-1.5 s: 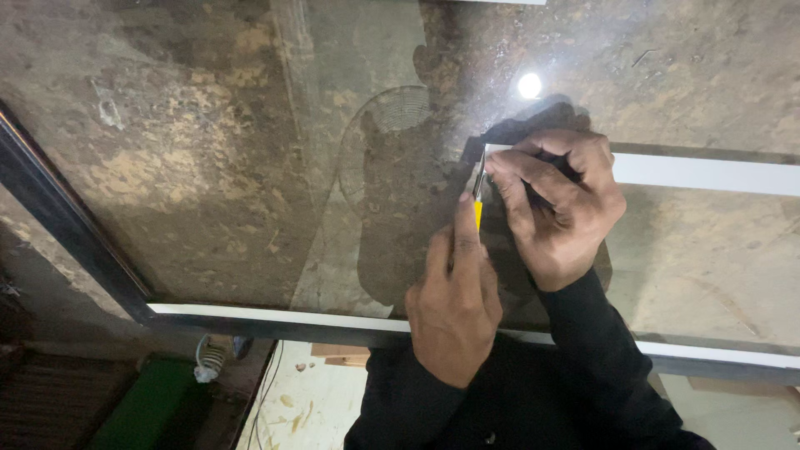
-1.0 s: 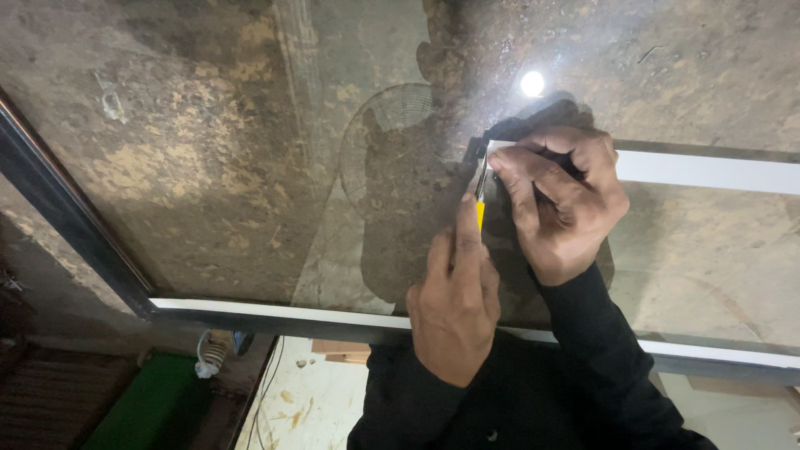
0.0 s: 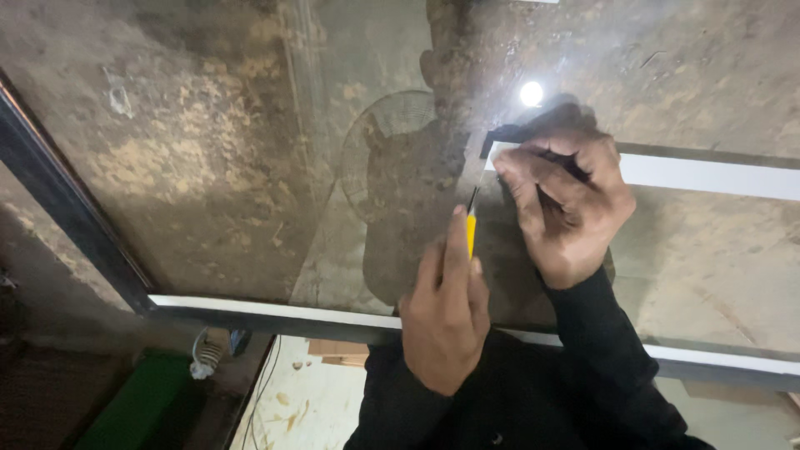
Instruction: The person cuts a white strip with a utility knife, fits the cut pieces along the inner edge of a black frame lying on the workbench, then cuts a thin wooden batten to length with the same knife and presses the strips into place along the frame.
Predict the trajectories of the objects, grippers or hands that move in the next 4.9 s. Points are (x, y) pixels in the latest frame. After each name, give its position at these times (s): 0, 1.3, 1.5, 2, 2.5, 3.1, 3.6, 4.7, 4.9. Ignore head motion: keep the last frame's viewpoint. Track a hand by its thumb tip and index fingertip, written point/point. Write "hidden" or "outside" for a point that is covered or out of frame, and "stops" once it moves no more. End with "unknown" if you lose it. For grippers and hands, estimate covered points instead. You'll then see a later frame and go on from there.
yellow utility knife: (471, 228) (483, 207) (482, 212) (480, 208) (481, 206) (480, 213) (479, 218) (483, 207) (483, 211)

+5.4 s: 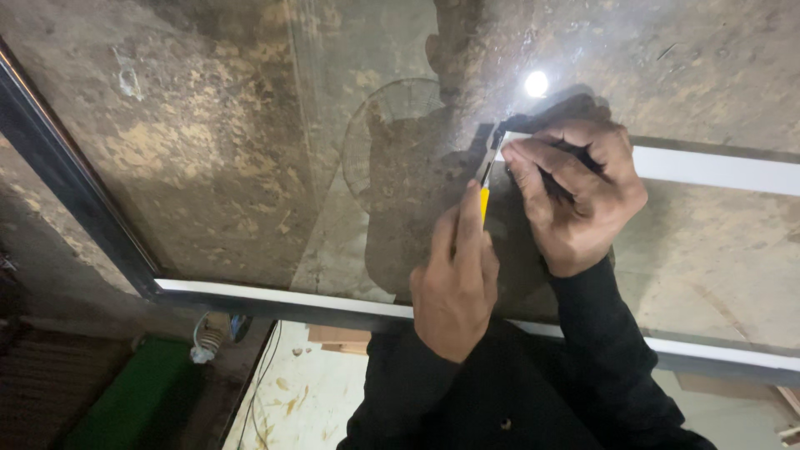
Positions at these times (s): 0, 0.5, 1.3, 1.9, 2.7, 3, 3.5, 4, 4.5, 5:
left hand: (484, 237)/(469, 186) (494, 252)/(479, 188) (480, 236)/(467, 185) (486, 234)/(474, 182) (485, 245)/(471, 193) (484, 249)/(470, 197) (487, 237)/(472, 186) (488, 238)/(474, 187) (489, 255)/(471, 197) (487, 233)/(475, 183)

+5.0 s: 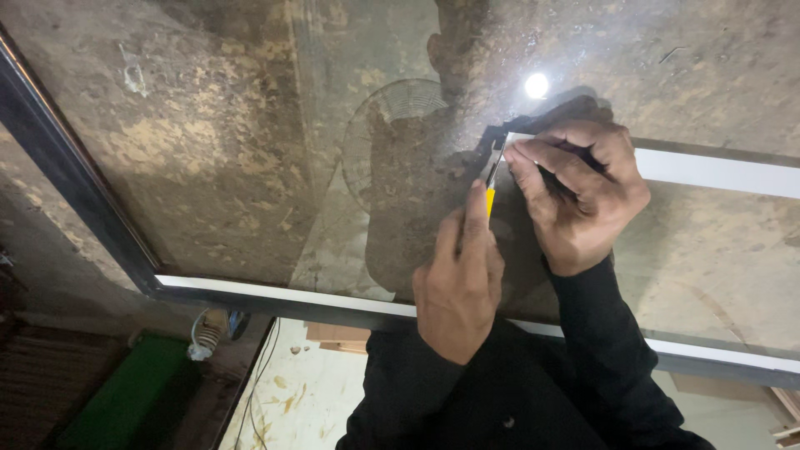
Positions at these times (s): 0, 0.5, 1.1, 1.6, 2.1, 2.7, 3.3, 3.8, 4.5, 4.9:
yellow utility knife: (490, 198) (489, 207) (488, 200) (489, 204) (487, 209) (485, 212) (488, 196) (486, 205) (485, 218) (489, 196)
left hand: (488, 233)/(476, 184) (492, 257)/(473, 195) (488, 240)/(476, 187) (494, 249)/(479, 193) (487, 246)/(473, 196) (482, 255)/(472, 200) (487, 233)/(475, 184) (486, 251)/(471, 190) (487, 255)/(473, 203) (484, 231)/(474, 180)

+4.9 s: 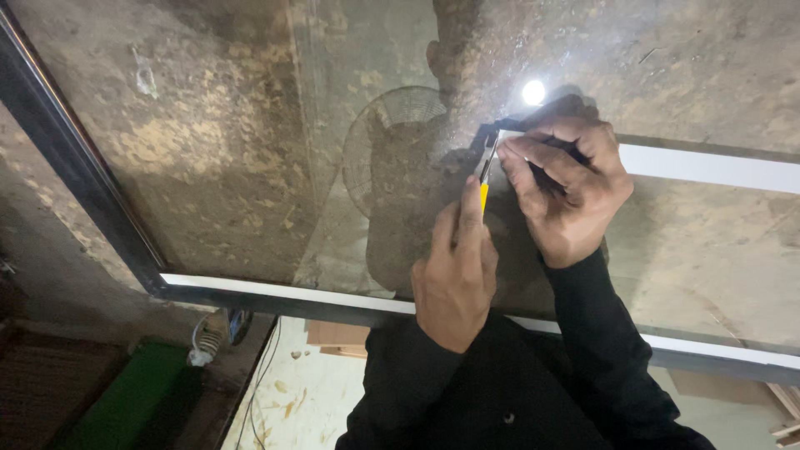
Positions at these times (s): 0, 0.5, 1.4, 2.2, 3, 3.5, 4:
left hand: (480, 229)/(469, 178) (482, 250)/(470, 192) (486, 232)/(473, 178) (486, 248)/(471, 189) (486, 225)/(474, 173) (493, 233)/(472, 170) (492, 248)/(472, 184)

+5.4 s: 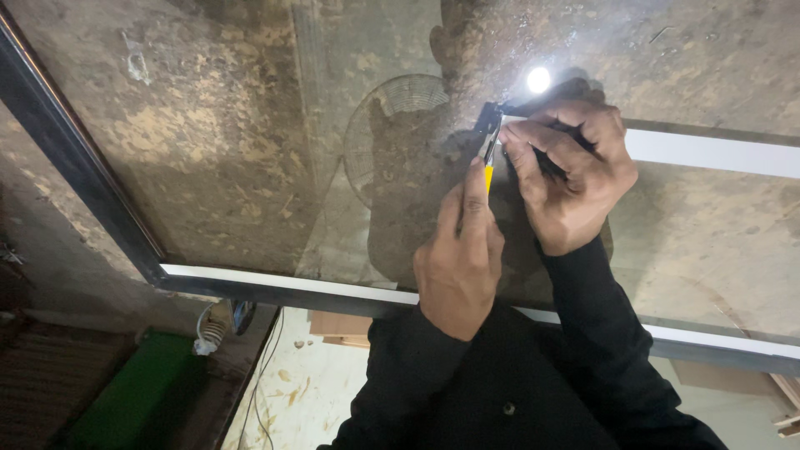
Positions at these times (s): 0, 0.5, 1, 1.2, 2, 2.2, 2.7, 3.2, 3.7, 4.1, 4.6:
yellow utility knife: (488, 175) (487, 176) (489, 176) (489, 175) (430, 182) (407, 170) (383, 206) stops
long white strip: (675, 149) (676, 149) (675, 147) (675, 147) (687, 147) (708, 155) (761, 290) (649, 429) (596, 443) outside outside
left hand: (494, 221)/(474, 161) (488, 215)/(472, 160) (486, 218)/(471, 161) (490, 221)/(475, 161) (438, 209)/(418, 160) (414, 194)/(403, 151) (513, 241)/(517, 221) (407, 349)/(408, 326) (471, 389)/(485, 383) (469, 434)/(483, 405) (396, 361)/(414, 355)
right hand: (504, 139)/(516, 129) (507, 141)/(518, 128) (509, 139)/(520, 126) (508, 136)/(518, 128) (519, 158)/(558, 107) (539, 154)/(579, 130) (575, 270)/(572, 242) (592, 404)/(592, 376) (560, 428)/(560, 405) (566, 442)/(571, 423) (576, 443)/(574, 433)

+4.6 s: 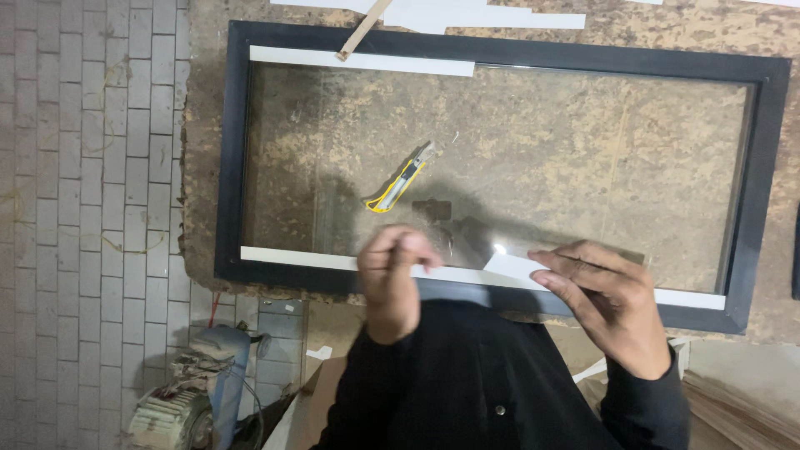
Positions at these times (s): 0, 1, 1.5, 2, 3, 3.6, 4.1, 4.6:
long white strip: (559, 274) (656, 283) (660, 260) (707, 276) (692, 309) (629, 182) (593, 119) (594, 98)
left hand: (414, 238)/(425, 246) (509, 184)/(473, 141) (270, 306)/(286, 292) (297, 272)/(237, 266) (349, 208)/(346, 196) (487, 200)/(489, 189) (459, 135)/(460, 141) (445, 110)/(443, 82)
right hand: (541, 280)/(533, 259) (651, 289)/(669, 279) (663, 274)/(680, 259) (706, 292)/(727, 280) (688, 325)/(718, 314) (506, 201)/(508, 184) (602, 131)/(648, 107) (619, 120)/(664, 94)

